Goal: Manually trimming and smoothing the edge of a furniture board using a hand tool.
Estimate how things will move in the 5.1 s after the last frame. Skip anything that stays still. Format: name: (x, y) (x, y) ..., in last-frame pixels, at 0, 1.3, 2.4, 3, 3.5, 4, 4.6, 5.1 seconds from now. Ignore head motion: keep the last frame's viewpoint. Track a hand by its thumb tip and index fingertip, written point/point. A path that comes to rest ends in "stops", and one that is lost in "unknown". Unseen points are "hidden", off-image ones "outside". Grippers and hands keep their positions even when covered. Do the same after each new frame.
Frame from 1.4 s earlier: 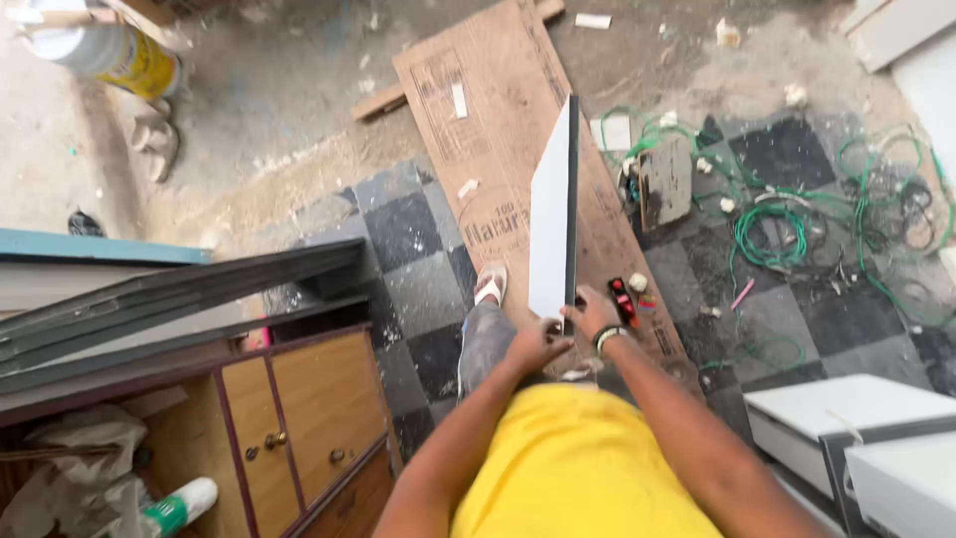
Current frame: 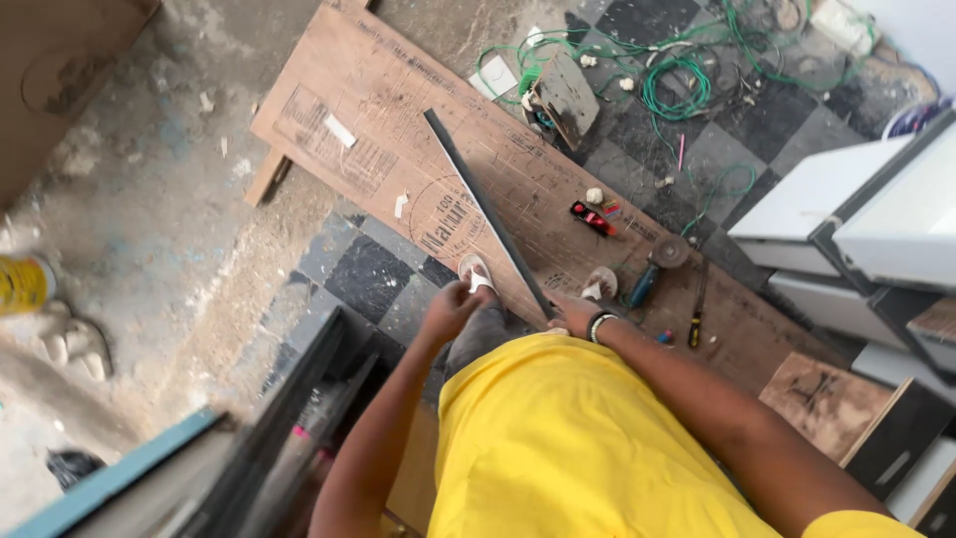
white and dark grey furniture board: (487, 212) (364, 360) (461, 262) (479, 220) (477, 197) (483, 215) (488, 230) (478, 229)
red and black hand plane: (593, 218) (565, 268) (600, 322) (574, 308) (578, 309) (588, 339) (473, 148) (576, 354)
left hand: (481, 294)/(470, 287) (472, 511)/(434, 496) (521, 343)/(506, 329) (508, 298)/(522, 309) (527, 291)/(556, 282) (521, 294)/(546, 290) (521, 301)/(543, 295) (511, 299)/(534, 296)
right hand: (551, 326)/(547, 289) (574, 310)/(565, 297) (606, 416)/(597, 401) (545, 344)/(546, 324) (533, 330)/(533, 311) (544, 358)/(546, 342) (418, 175)/(416, 159) (522, 377)/(523, 364)

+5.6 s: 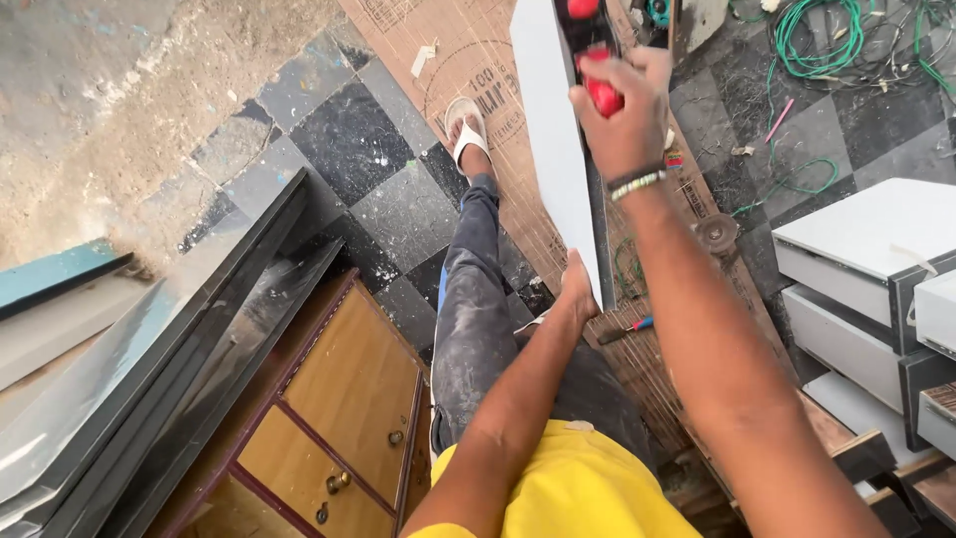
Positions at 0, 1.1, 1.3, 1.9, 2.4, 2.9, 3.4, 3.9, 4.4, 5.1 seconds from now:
white and dark grey furniture board: (560, 142) (559, 117) (557, 127) (560, 126) (570, 150) (565, 143) stops
red and black hand plane: (593, 48) (605, 249) (621, 339) (615, 286) (611, 84) (633, 267) (629, 334) (616, 108) (604, 180) (620, 244)
right hand: (574, 101)/(587, 70) (586, 279)/(608, 258) (604, 359)/(618, 341) (598, 314)/(618, 301) (581, 97)/(600, 75) (613, 295)/(631, 277) (613, 361)/(629, 345) (595, 130)/(609, 105) (589, 218)/(602, 192) (604, 275)/(622, 258)

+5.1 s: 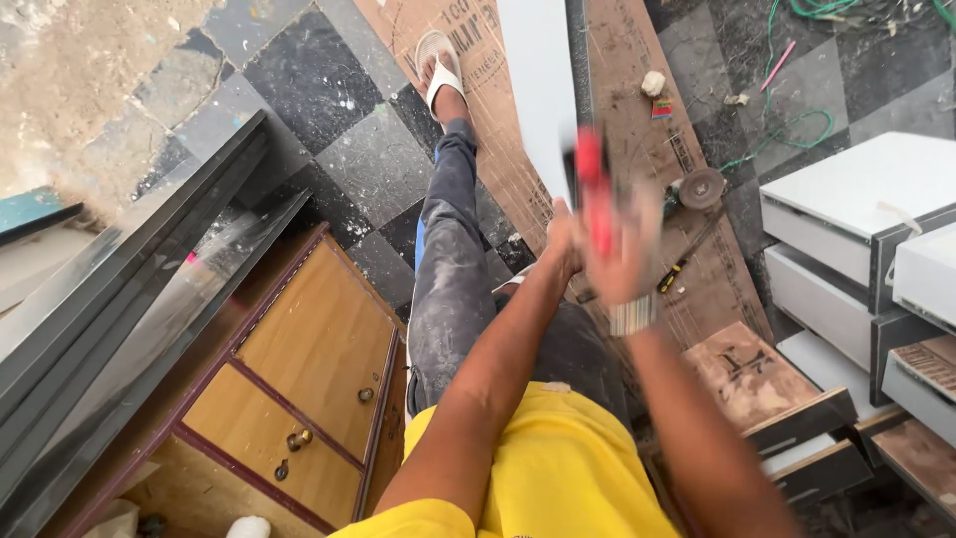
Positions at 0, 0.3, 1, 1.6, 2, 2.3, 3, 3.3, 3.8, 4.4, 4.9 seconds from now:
red and black hand plane: (595, 191) (606, 14) (608, 15) outside (616, 293) (612, 58) (619, 109) (618, 120) (600, 109) (603, 189) (593, 281)
right hand: (576, 226)/(597, 207) (579, 47)/(602, 17) (580, 47)/(598, 15) outside (596, 321)/(611, 302) (587, 108)/(603, 73) (594, 150)/(613, 123) (595, 164)/(616, 132) (579, 154)/(591, 128) (583, 225)/(598, 199) (577, 307)/(594, 292)

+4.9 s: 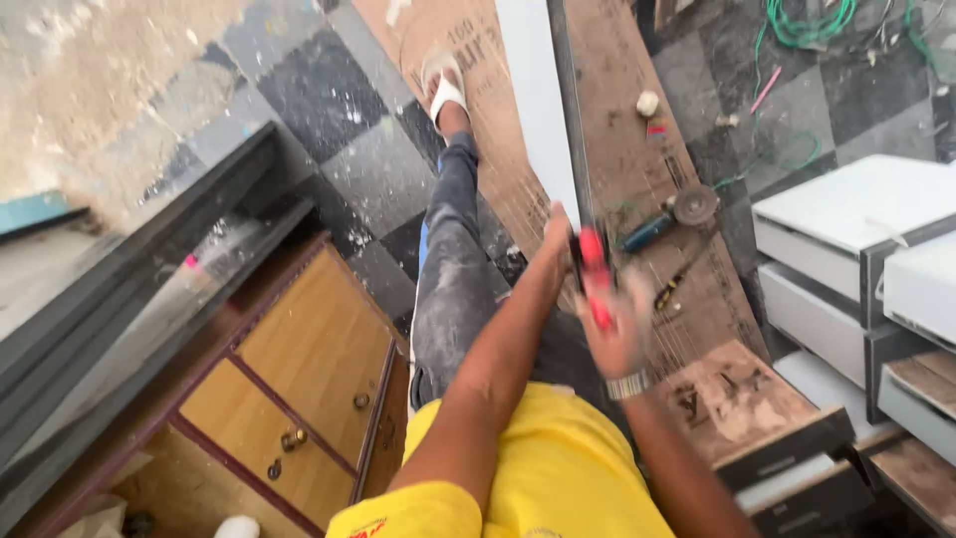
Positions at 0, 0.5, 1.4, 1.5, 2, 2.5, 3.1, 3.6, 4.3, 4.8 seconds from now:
red and black hand plane: (595, 278) (551, 5) (583, 176) (590, 274) (566, 34) (578, 155) (596, 253) (593, 227) (591, 211) outside
right hand: (579, 305)/(596, 288) (529, 40)/(540, 3) (566, 213)/(583, 184) (576, 306)/(587, 286) (544, 52)/(561, 28) (562, 191)/(573, 166) (583, 287)/(593, 266) (580, 259)/(592, 238) (575, 243)/(590, 217) (554, 11)/outside

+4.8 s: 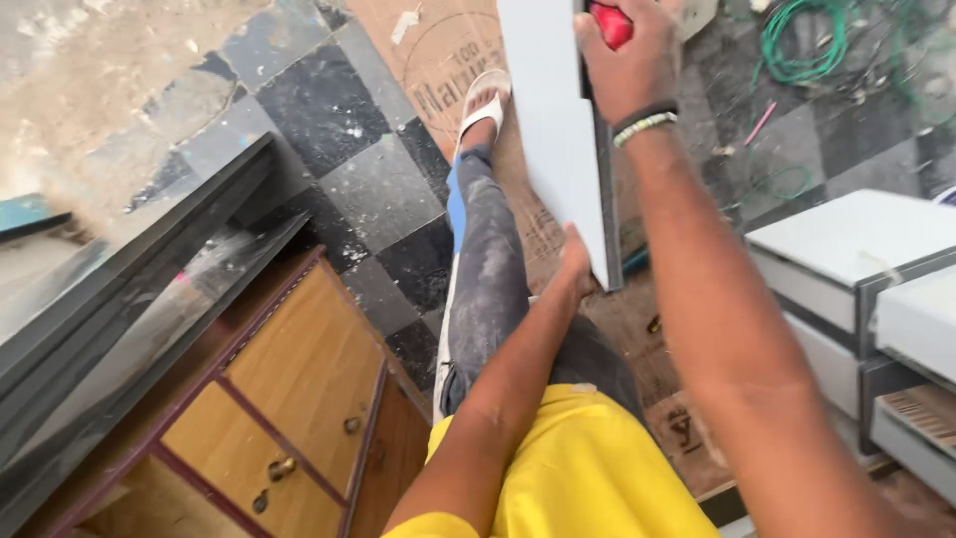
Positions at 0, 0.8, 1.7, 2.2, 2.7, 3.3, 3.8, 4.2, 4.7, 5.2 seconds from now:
white and dark grey furniture board: (556, 117) (560, 116) (557, 108) (559, 112) (553, 103) (548, 95) (551, 102) (561, 109) (553, 80) (549, 101)
red and black hand plane: (603, 18) (628, 58) (624, 276) (632, 60) (616, 60) (610, 203) (616, 289) outside (623, 226) (615, 275)
right hand: (579, 33)/(592, 5) (598, 80)/(617, 55) (609, 300)/(622, 281) (608, 94)/(622, 71) (599, 92)/(606, 80) (595, 231)/(607, 210) (601, 317)/(612, 297) (605, 32)/(615, 10) (602, 258)/(617, 244) (598, 297)/(612, 280)

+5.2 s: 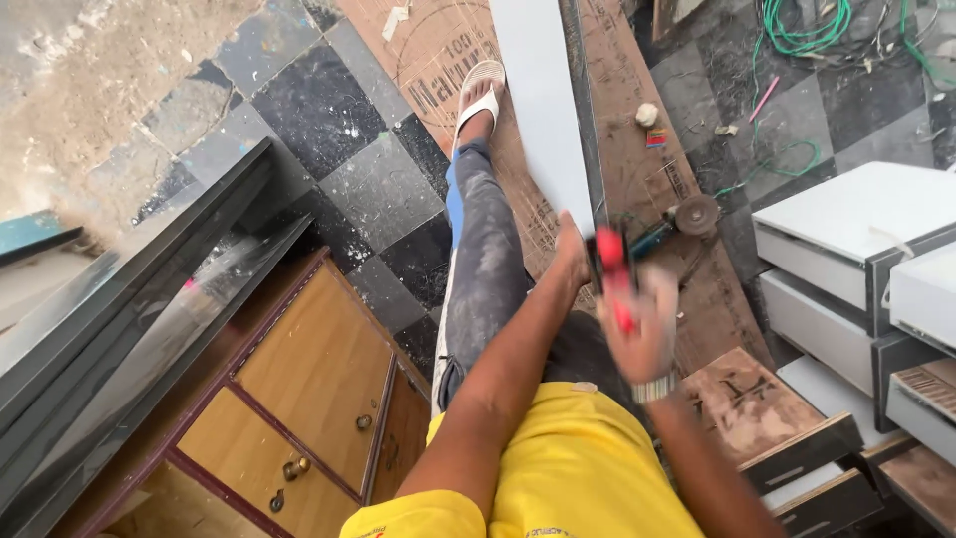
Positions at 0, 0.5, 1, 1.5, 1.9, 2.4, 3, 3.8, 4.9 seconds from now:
red and black hand plane: (615, 278) (592, 58) (591, 41) (619, 305) (614, 101) (600, 66) (612, 142) (621, 7) (622, 294)
right hand: (600, 300)/(613, 283) (579, 94)/(588, 68) (575, 82)/(580, 59) (604, 330)/(614, 310) (598, 137)/(605, 114) (591, 101)/(593, 80) (593, 176)/(601, 152) (595, 11)/outside (607, 321)/(618, 303)

